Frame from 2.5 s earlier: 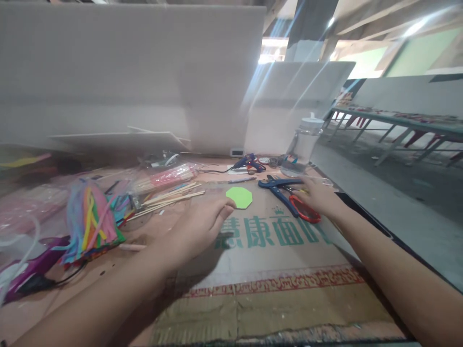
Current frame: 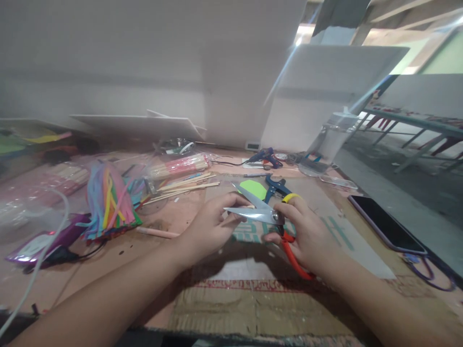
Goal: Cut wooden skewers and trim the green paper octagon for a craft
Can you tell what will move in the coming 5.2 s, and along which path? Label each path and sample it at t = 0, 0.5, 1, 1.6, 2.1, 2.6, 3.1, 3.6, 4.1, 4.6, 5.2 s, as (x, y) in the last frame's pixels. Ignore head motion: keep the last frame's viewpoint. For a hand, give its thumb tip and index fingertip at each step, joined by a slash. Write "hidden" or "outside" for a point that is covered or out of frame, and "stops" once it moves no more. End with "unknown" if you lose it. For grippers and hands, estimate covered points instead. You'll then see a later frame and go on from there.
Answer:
red and yellow handled scissors: (276, 219) (275, 218) (276, 220) (280, 222) (280, 226) (315, 195) (322, 197) (341, 201) stops
blue pipe cutter: (275, 187) (275, 187) (275, 187) (275, 187) (275, 187) (275, 187) (275, 187) (276, 187) (254, 175) hidden (298, 210)
left hand: (246, 213)/(250, 213) (239, 214)/(250, 216) (238, 215)/(249, 217) (248, 213)/(249, 227) (239, 225)/(258, 223) (248, 203)/(252, 211) (238, 195)/(228, 210) (233, 189)/(229, 203) (249, 194)/(247, 192) (279, 189)/(271, 209) (259, 198)/(266, 203)
right hand: (264, 235)/(269, 212) (260, 239)/(267, 213) (261, 239)/(266, 216) (265, 239)/(273, 223) (257, 246)/(265, 217) (295, 198)/(301, 185) (319, 199)/(317, 187) (291, 199)/(292, 193) (292, 193)/(282, 177) (270, 211)/(298, 165) (285, 219)/(279, 186)

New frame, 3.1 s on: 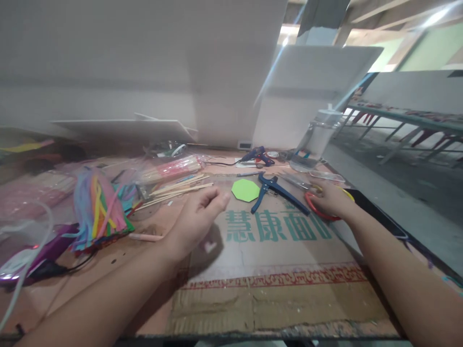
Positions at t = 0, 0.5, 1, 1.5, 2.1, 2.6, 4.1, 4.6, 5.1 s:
red and yellow handled scissors: (311, 192) (325, 194) stops
blue pipe cutter: (267, 185) (267, 185) (239, 174) hidden (279, 205) (292, 207) hidden (311, 210) (314, 210)
left hand: (230, 195)/(221, 210) (225, 189)/(221, 203) (240, 193)/(239, 191) (269, 186)/(262, 206) (250, 196)/(257, 200) (245, 204)/(262, 207) (256, 206)/(265, 207) (255, 206)/(262, 206) (255, 210)/(268, 211)
right hand: (310, 194)/(308, 183) (283, 195)/(284, 189) (283, 189)/(273, 174) (263, 208)/(286, 162) (278, 215)/(270, 183) (283, 215)/(275, 190) (289, 205)/(296, 182) (281, 217)/(279, 193) (287, 216)/(281, 197)

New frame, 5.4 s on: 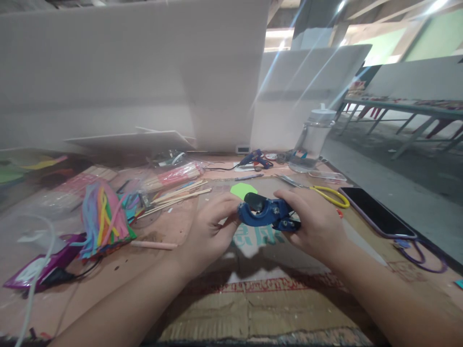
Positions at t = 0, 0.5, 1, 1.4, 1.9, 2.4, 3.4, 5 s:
red and yellow handled scissors: (311, 190) (311, 190) (311, 190) (311, 190) (311, 190) (311, 190) (311, 190) (285, 171)
blue pipe cutter: (263, 212) (263, 213) (268, 214) (282, 196) (260, 210) (260, 209) (273, 198) (258, 191)
short wooden skewer piece: hidden hidden (244, 212) (245, 203) hidden hidden hidden (243, 180)
left hand: (244, 214)/(258, 214) (243, 214)/(257, 215) (247, 216)/(256, 217) (242, 205)/(252, 205) (242, 209)/(252, 212) (242, 209)/(246, 218) (240, 194)/(219, 211) (240, 179)/(244, 187)
right hand: (283, 215)/(274, 199) (284, 215)/(278, 207) (285, 215)/(278, 203) (278, 209)/(279, 183) (276, 217)/(269, 197) (280, 214)/(272, 197) (274, 211)/(281, 197) (278, 186)/(275, 177)

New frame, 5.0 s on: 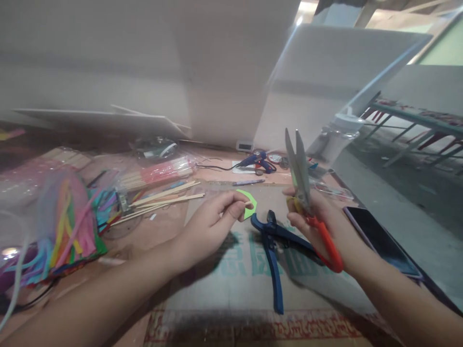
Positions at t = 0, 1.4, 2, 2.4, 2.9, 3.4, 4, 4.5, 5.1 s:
red and yellow handled scissors: (305, 204) (275, 218) (276, 224) (274, 221) (272, 223) (272, 228) (298, 202) (311, 206) (308, 209)
blue pipe cutter: (271, 232) (271, 232) (271, 232) (271, 232) (271, 232) (271, 232) (271, 232) (271, 232) (264, 245)
short wooden skewer piece: (247, 204) (249, 211) hidden hidden hidden hidden (248, 209) (240, 199) (230, 185)
left hand: (244, 203)/(248, 212) (236, 217)/(249, 220) (244, 216)/(250, 223) (237, 216)/(250, 220) (241, 217)/(256, 220) (240, 223)/(255, 227) (242, 205)/(251, 214) (226, 188)/(203, 203) (231, 182)/(243, 186)
right hand: (289, 213)/(285, 200) (261, 244)/(266, 214) (265, 248)/(266, 220) (260, 246)/(265, 220) (257, 243)/(264, 223) (257, 256)/(257, 216) (279, 205)/(282, 197) (310, 210)/(304, 195) (265, 254)/(265, 220)

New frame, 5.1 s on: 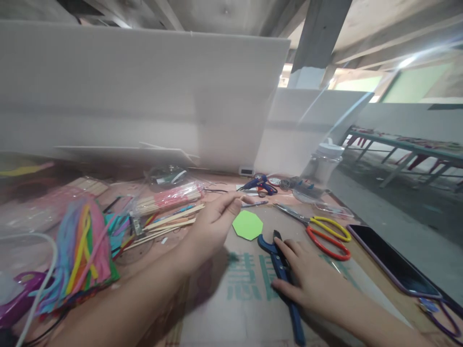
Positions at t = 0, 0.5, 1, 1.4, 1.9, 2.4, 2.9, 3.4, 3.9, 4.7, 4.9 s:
blue pipe cutter: (276, 253) (279, 253) (305, 233) (299, 257) (291, 256) (291, 262) (291, 264) (291, 270) (303, 259) (291, 261) (311, 237)
short wooden skewer piece: (242, 202) (243, 207) (259, 226) (273, 243) (275, 249) (272, 258) (273, 256) (274, 254) (275, 251) (273, 244) (273, 242)
left hand: (243, 199)/(252, 203) (241, 197)/(246, 208) (256, 216)/(262, 229) (276, 245)/(281, 253) (270, 249)/(270, 261) (262, 256)/(271, 267) (263, 261)/(278, 275) (266, 257)/(273, 276) (276, 249)/(277, 259) (277, 253)/(274, 265) (275, 240)/(274, 252)
right hand: (277, 277)/(272, 240) (302, 273)/(287, 243) (304, 244)/(294, 217) (302, 264)/(291, 239) (302, 262)/(292, 242) (308, 260)/(295, 243) (300, 264)/(293, 245) (303, 268)/(295, 257) (302, 262)/(299, 241) (302, 268)/(294, 256) (298, 247)/(299, 229)

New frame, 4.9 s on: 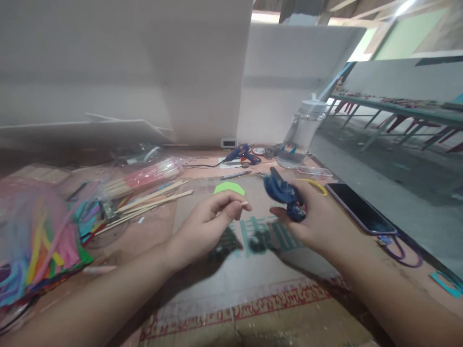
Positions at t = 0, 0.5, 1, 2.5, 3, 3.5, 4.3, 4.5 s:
red and yellow handled scissors: (307, 185) (307, 185) (290, 187) (290, 182) (293, 182) (284, 184) (247, 194) (245, 196)
blue pipe cutter: (284, 194) (253, 217) (248, 224) stops
short wooden skewer piece: (245, 204) hidden hidden (222, 217) hidden hidden hidden hidden
left hand: (245, 202)/(247, 213) (236, 192)/(227, 213) (219, 182)/(227, 201) (228, 222)/(229, 205) (227, 208)/(229, 208) (228, 184)/(240, 187) (215, 196)/(225, 198) (213, 198)/(226, 201)
right hand: (273, 206)/(276, 190) (248, 234)/(252, 208) (298, 193)/(291, 183) (294, 190)/(291, 180) (296, 188)/(295, 176) unknown

